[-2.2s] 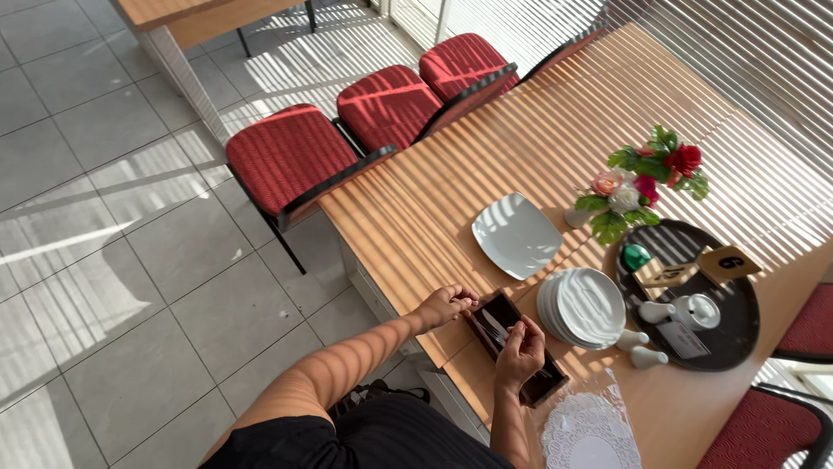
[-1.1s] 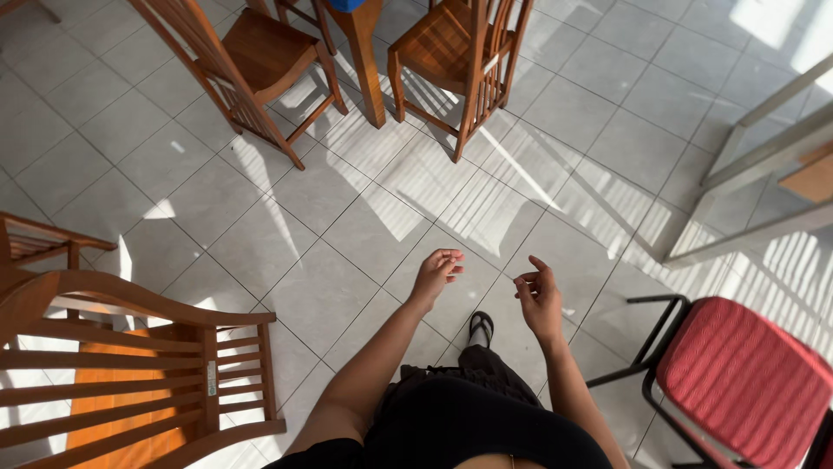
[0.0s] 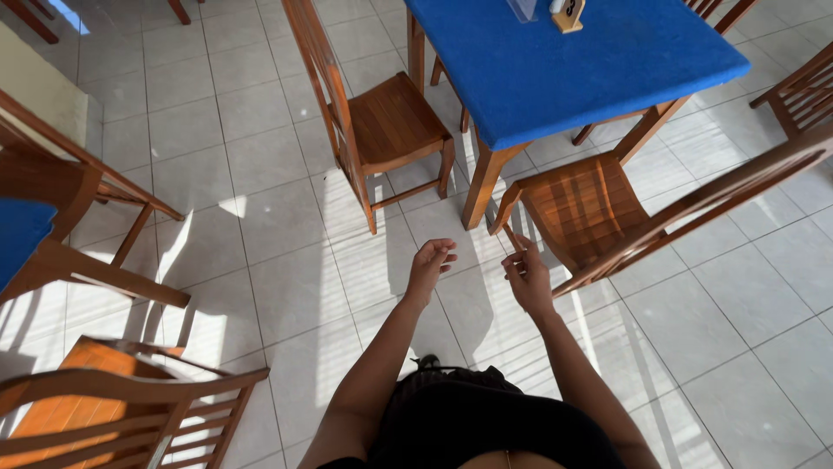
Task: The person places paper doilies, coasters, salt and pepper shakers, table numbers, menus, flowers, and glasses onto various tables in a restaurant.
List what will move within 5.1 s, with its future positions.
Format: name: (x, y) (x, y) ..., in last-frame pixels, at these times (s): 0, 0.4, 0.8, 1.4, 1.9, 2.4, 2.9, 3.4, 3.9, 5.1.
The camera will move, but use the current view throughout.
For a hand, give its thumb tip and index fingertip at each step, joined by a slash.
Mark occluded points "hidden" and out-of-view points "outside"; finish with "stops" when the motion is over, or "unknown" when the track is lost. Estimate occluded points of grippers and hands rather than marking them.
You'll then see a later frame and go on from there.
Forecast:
clear acrylic menu stand: (523, 8) (523, 8) (523, 8) (523, 8) (523, 8) outside (476, 40) (467, 45) (471, 43) (474, 62)
wooden table number 3: (569, 13) (569, 13) (569, 13) (569, 13) (569, 13) (569, 13) (569, 13) (569, 13) (533, 16) (520, 67)
left hand: (445, 252)/(452, 248) (410, 161)/(415, 160) (410, 95)/(416, 96) (435, 33)/(441, 35) (447, 32)/(452, 35) (441, 32)/(447, 35) (448, 29)/(443, 16) (447, 38)/(447, 40) (450, 34)/(453, 35) (454, 53)/(459, 57)
right hand: (508, 264)/(518, 238) (472, 172)/(484, 147) (476, 98)/(490, 77) (485, 38)/(500, 21) (490, 6)/(494, 0) outside (497, 16)/(496, 22) (524, 32)/(529, 23) (541, 31)/(544, 33) (526, 85)/(526, 87)

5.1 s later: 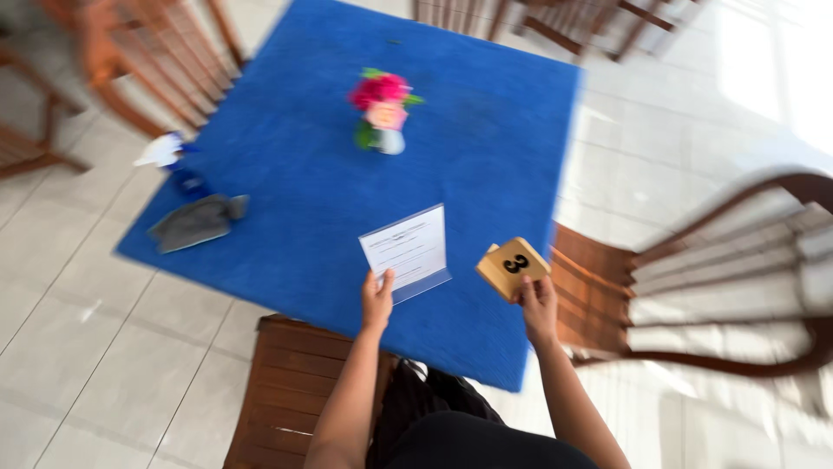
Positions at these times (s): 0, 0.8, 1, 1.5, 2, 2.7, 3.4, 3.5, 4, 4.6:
clear acrylic menu stand: (407, 253) (829, 396) outside outside outside outside outside outside outside outside
wooden table number 3: (513, 267) outside outside outside outside outside outside outside hidden outside
left hand: (391, 272)/(390, 263) (705, 354)/(708, 346) (799, 431)/(797, 428) outside outside outside outside outside outside outside
right hand: (528, 278)/(524, 275) outside outside outside outside outside outside outside outside outside

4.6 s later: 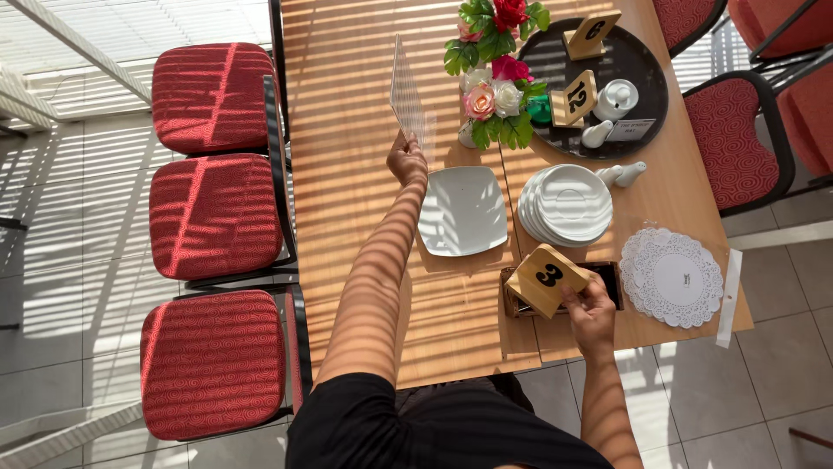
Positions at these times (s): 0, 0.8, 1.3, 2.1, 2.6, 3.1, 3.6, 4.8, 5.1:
clear acrylic menu stand: (405, 98) (416, 84) (416, 84) (416, 84) (416, 84) (416, 84) (416, 84) hidden hidden
wooden table number 3: (547, 279) (577, 234) (669, 75) (664, 45) (667, 49) (667, 49) (667, 49) hidden hidden
wooden table number 12: (575, 98) (575, 98) (575, 98) (575, 98) (554, 82) (540, 74) (568, 48) hidden hidden
left hand: (410, 132)/(408, 125) (420, 164)/(405, 147) (474, 210)/(474, 199) (491, 208)/(493, 199) (486, 214)/(492, 208) (478, 225)/(484, 220) (479, 228)/(486, 223) outside outside
right hand: (564, 288)/(566, 274) (592, 254)/(593, 248) (651, 99)/(665, 94) (634, 72)/(648, 60) (555, 91)/(558, 85) (546, 76)/(549, 65) (556, 103)/(553, 100) outside outside

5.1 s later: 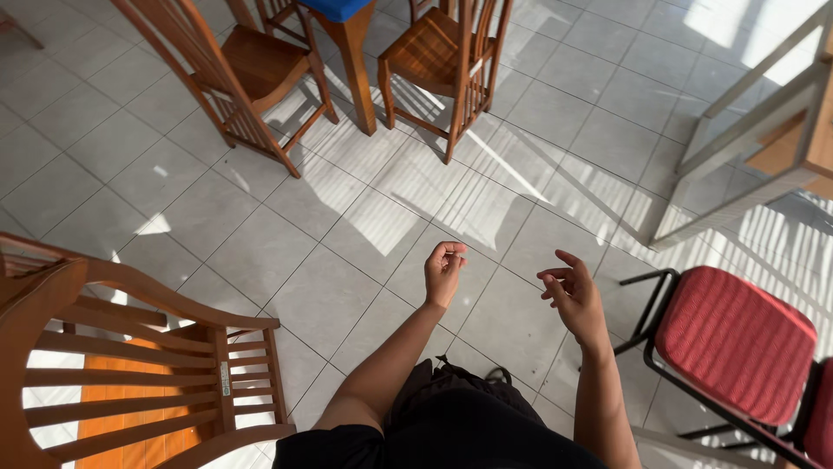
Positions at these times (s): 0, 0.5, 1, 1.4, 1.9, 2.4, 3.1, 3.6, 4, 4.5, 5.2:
white vase with magenta and peach roses: hidden hidden outside outside outside outside outside outside outside outside (373, 78)
left hand: (457, 252)/(462, 248) (365, 176)/(371, 172) (290, 99)/(294, 97) (206, 44)/(209, 43) outside outside outside outside outside outside outside
right hand: (547, 277)/(558, 253) (448, 160)/(451, 145) (351, 59)/(351, 48) outside outside outside outside outside outside outside (312, 5)/outside

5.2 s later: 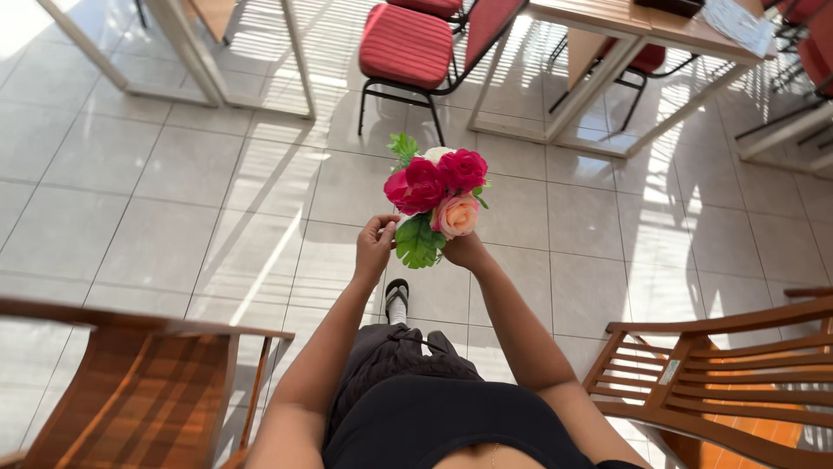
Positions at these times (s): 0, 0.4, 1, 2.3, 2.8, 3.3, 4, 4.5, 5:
white vase with magenta and peach roses: (440, 199) (518, 152) (608, 79) outside outside outside outside outside outside
left hand: (393, 224)/(399, 220) (476, 151)/(480, 152) (580, 67)/(584, 68) outside outside outside outside outside outside
right hand: (435, 236)/(433, 225) (500, 175)/(502, 163) (592, 90)/(597, 79) outside outside/(602, 3) (581, 8)/(590, 15) outside outside outside

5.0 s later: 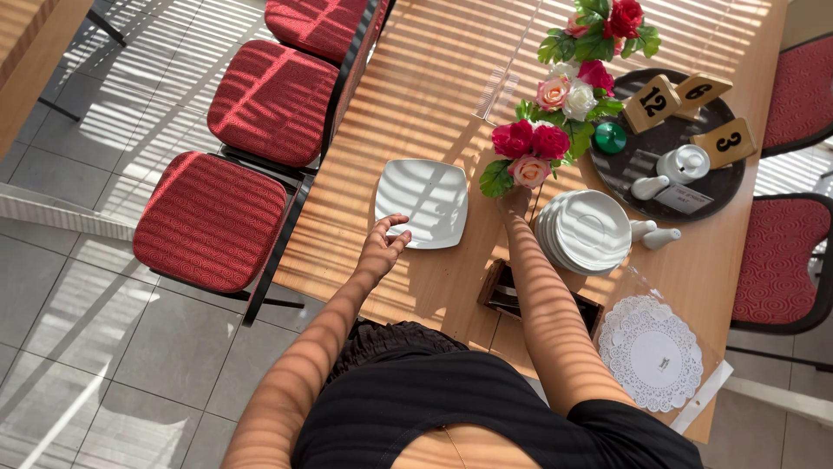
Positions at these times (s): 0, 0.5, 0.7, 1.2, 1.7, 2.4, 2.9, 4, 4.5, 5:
white vase with magenta and peach roses: (528, 154) (545, 135) (545, 135) (545, 135) hidden hidden hidden hidden hidden hidden
left hand: (409, 234)/(406, 219) (416, 235)/(415, 225) (410, 244)/(410, 236) (350, 314)/(351, 306) outside outside outside outside outside outside
right hand: (499, 181)/(510, 177) (501, 186)/(509, 178) (484, 218)/(493, 211) (351, 320)/(350, 318) outside outside outside outside outside outside

